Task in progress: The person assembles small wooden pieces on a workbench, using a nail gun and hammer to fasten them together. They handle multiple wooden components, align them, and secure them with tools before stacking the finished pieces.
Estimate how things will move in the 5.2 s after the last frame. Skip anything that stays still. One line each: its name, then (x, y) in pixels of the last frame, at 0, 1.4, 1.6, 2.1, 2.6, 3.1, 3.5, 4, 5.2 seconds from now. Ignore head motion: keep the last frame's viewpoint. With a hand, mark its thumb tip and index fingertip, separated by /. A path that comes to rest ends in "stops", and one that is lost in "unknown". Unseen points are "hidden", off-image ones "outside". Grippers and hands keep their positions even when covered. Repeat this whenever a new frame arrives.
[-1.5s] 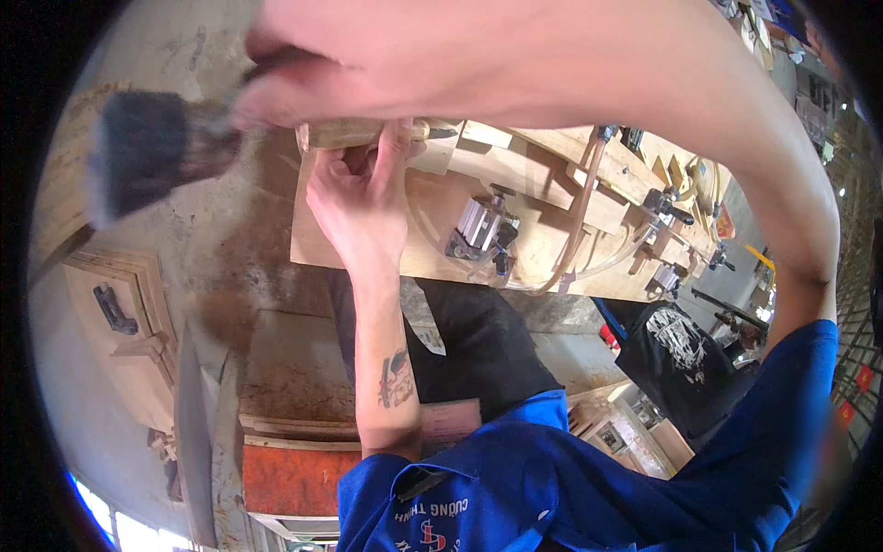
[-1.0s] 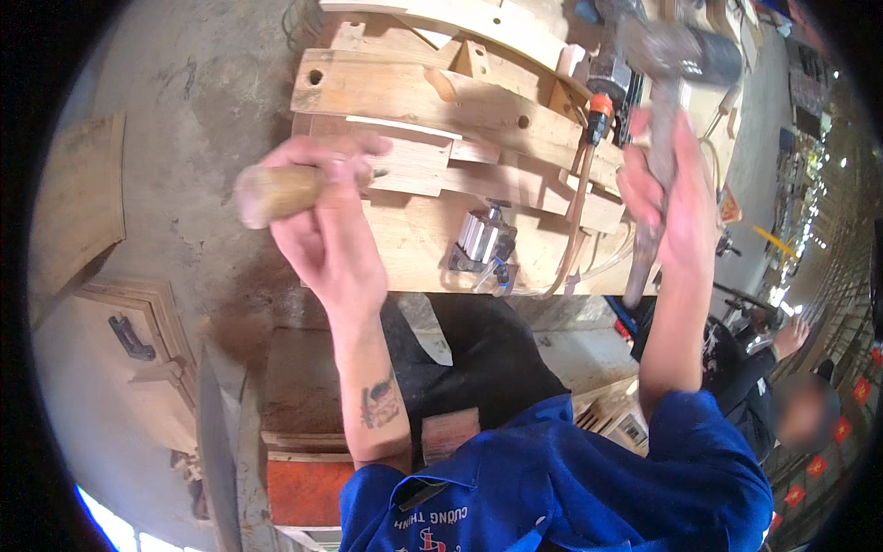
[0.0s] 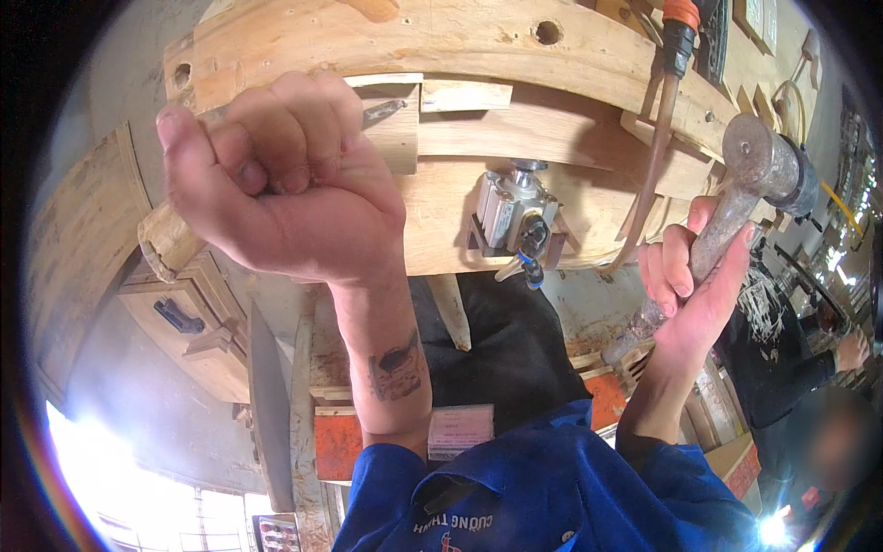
mallet with black rubber cap: (741, 200) (711, 176) (712, 179) (708, 182) (707, 200) (601, 110) (811, 217) (732, 224) (711, 209)
wooden-handled chisel: (269, 172) (255, 168) (259, 172) (260, 168) (282, 114) (396, 98) (197, 262) (258, 165) (265, 157)
left hand: (177, 132)/(269, 207) (206, 102)/(288, 171) (192, 124)/(280, 184) (196, 98)/(284, 171) (357, 15)/(384, 47) (492, 43)/(469, 82) (179, 175)/(200, 199) (204, 109)/(266, 180) (192, 99)/(255, 168)
right hand: (753, 224)/(694, 221) (731, 211)/(643, 214) (736, 210)/(645, 211) (727, 215)/(649, 213) (725, 256)/(639, 238) (617, 294)/(662, 184) (813, 261)/(734, 232) (737, 262)/(657, 238) (712, 246)/(643, 233)

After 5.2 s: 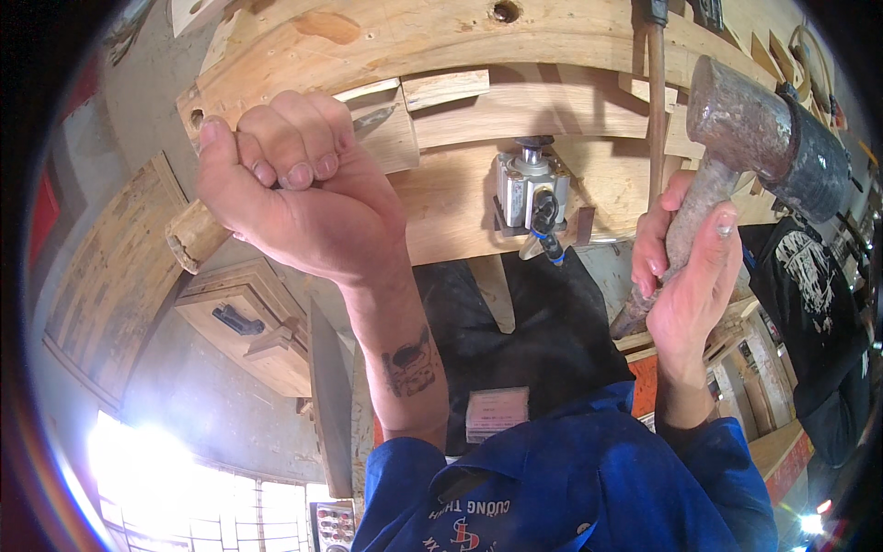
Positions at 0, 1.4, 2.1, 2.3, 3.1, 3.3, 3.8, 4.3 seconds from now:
mallet with black rubber cap: (726, 166) (721, 169) (715, 173) (713, 169) (647, 172) (638, 187) (641, 185) (650, 153)
wooden-handled chisel: (276, 177) (273, 178) (276, 176) (274, 174) (281, 171) (278, 174) (276, 164) (360, 131)
left hand: (205, 144)/(268, 187) (197, 148)/(260, 187) (196, 148)/(259, 189) (194, 151)/(260, 192) (194, 140)/(263, 187) (191, 149)/(259, 191) (201, 119)/(273, 171) (398, 48)/(396, 107)
right hand: (729, 206)/(659, 199) (733, 217)/(653, 207) (722, 224)/(647, 216) (720, 219)/(644, 212) (661, 225)/(599, 218) (652, 237)/(592, 222) (658, 241)/(595, 220) (685, 254)/(624, 231)

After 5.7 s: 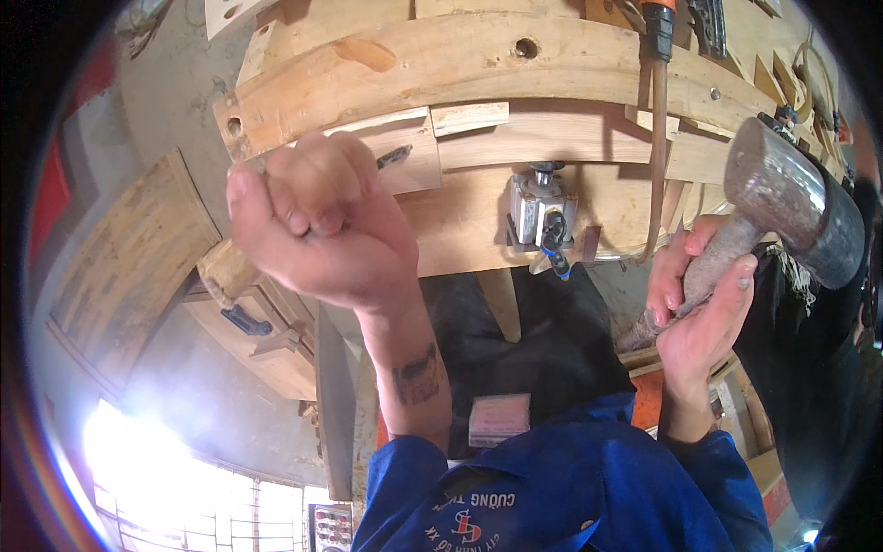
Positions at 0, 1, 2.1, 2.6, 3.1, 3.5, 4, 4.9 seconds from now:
mallet with black rubber cap: (756, 224) outside outside stops
wooden-handled chisel: (304, 214) outside outside outside outside outside outside hidden
wooden rail with end blocks: (521, 142) (521, 142) (561, 140) (542, 132) (561, 199) (569, 251) (643, 502) hidden
left hand: (233, 181)/(285, 233) outside (333, 161)/(326, 146) (344, 113)/(351, 127) (317, 150)/(339, 202) (334, 360)/(317, 270) outside unknown
right hand: (758, 258)/(684, 237) outside (804, 187)/(800, 166) (695, 121)/(662, 127) (696, 145)/(663, 184) (677, 195)/(661, 170) (552, 281)/(523, 258) (506, 283)/(525, 212)

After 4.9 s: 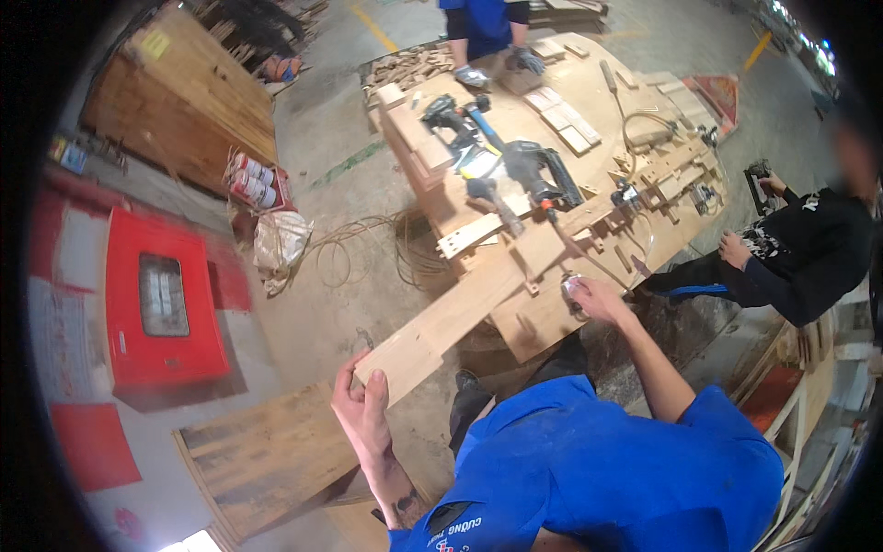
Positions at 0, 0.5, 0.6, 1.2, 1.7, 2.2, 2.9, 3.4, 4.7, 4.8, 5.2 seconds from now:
wooden rail with end blocks: (462, 306) (443, 263) (479, 233) (407, 114) (435, 135) (433, 146) (427, 154) (414, 153) hidden hidden hidden
stack of wooden rails: (411, 145) (411, 145) (411, 145) (411, 145) (411, 145) (410, 146) (407, 152) (409, 151) (475, 279) (484, 344) (542, 494)
left hand: (381, 366)/(365, 347) (432, 387)/(400, 349) (435, 386)/(424, 353) (337, 312)/(335, 310) (381, 142)/(399, 158) (400, 134)/(417, 152) (400, 146)/(412, 170) (399, 153)/(423, 171) (448, 292)/(475, 226) (469, 355)/(501, 280) (524, 501)/(585, 438)
right hand: (565, 292)/(564, 283) (407, 272)/(440, 237) (436, 258)/(489, 212) (406, 126)/(409, 106) (421, 118)/(437, 122) (407, 117)/(426, 139) (413, 109)/(416, 138) (405, 122)/(398, 144) (446, 262)/(432, 249) (468, 309)/(452, 288) (561, 450)/(550, 414)

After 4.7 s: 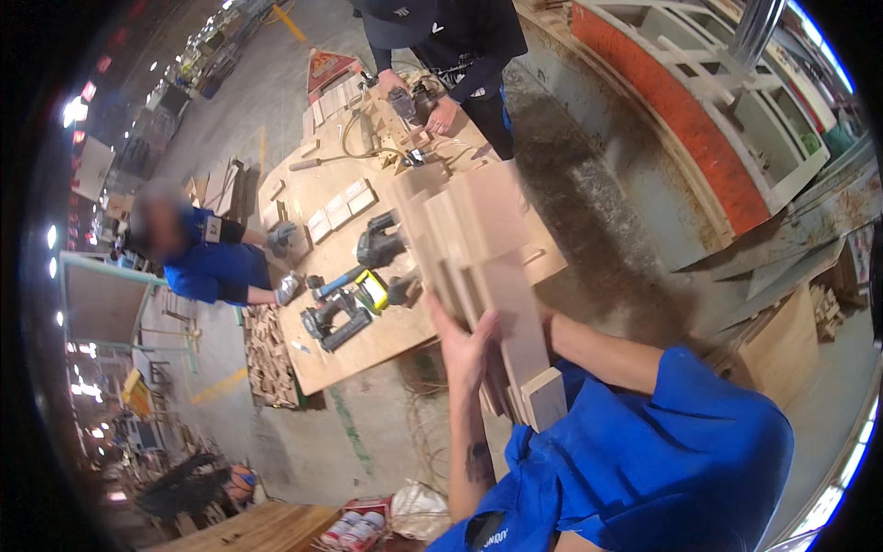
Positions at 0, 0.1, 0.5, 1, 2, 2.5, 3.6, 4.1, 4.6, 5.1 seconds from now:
stack of wooden rails: (483, 283) (543, 276) (678, 231) (694, 126) outside outside outside outside stops
left hand: (493, 311)/(433, 287) (555, 294)/(486, 267) (694, 244)/(633, 194) (710, 136)/(659, 103) outside outside outside (440, 28)/(441, 35) (397, 11)/(396, 17) outside
right hand: (465, 318)/(451, 336) (511, 297)/(490, 317) (645, 214)/(613, 228) (671, 112)/(649, 122) (562, 4)/(551, 12) outside outside/(570, 4) outside outside/(483, 4) outside

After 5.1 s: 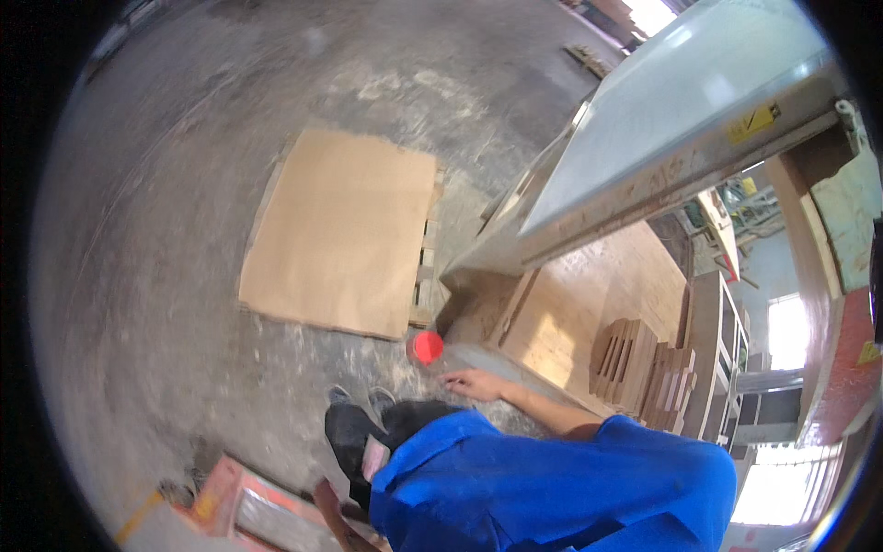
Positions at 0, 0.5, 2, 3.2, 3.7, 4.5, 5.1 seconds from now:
left hand: (327, 469)/(331, 477) (211, 261)/(211, 282) (521, 24)/(517, 29) (592, 79)/(589, 81) (532, 67)/(532, 77) (444, 92)/(444, 108) (442, 120)/(450, 131)
right hand: (449, 390)/(441, 380) (463, 374)/(464, 377) (494, 121)/(489, 127) (504, 50)/(501, 51) (476, 39)/(478, 42) (380, 45)/(379, 51) (211, 172)/(210, 187)

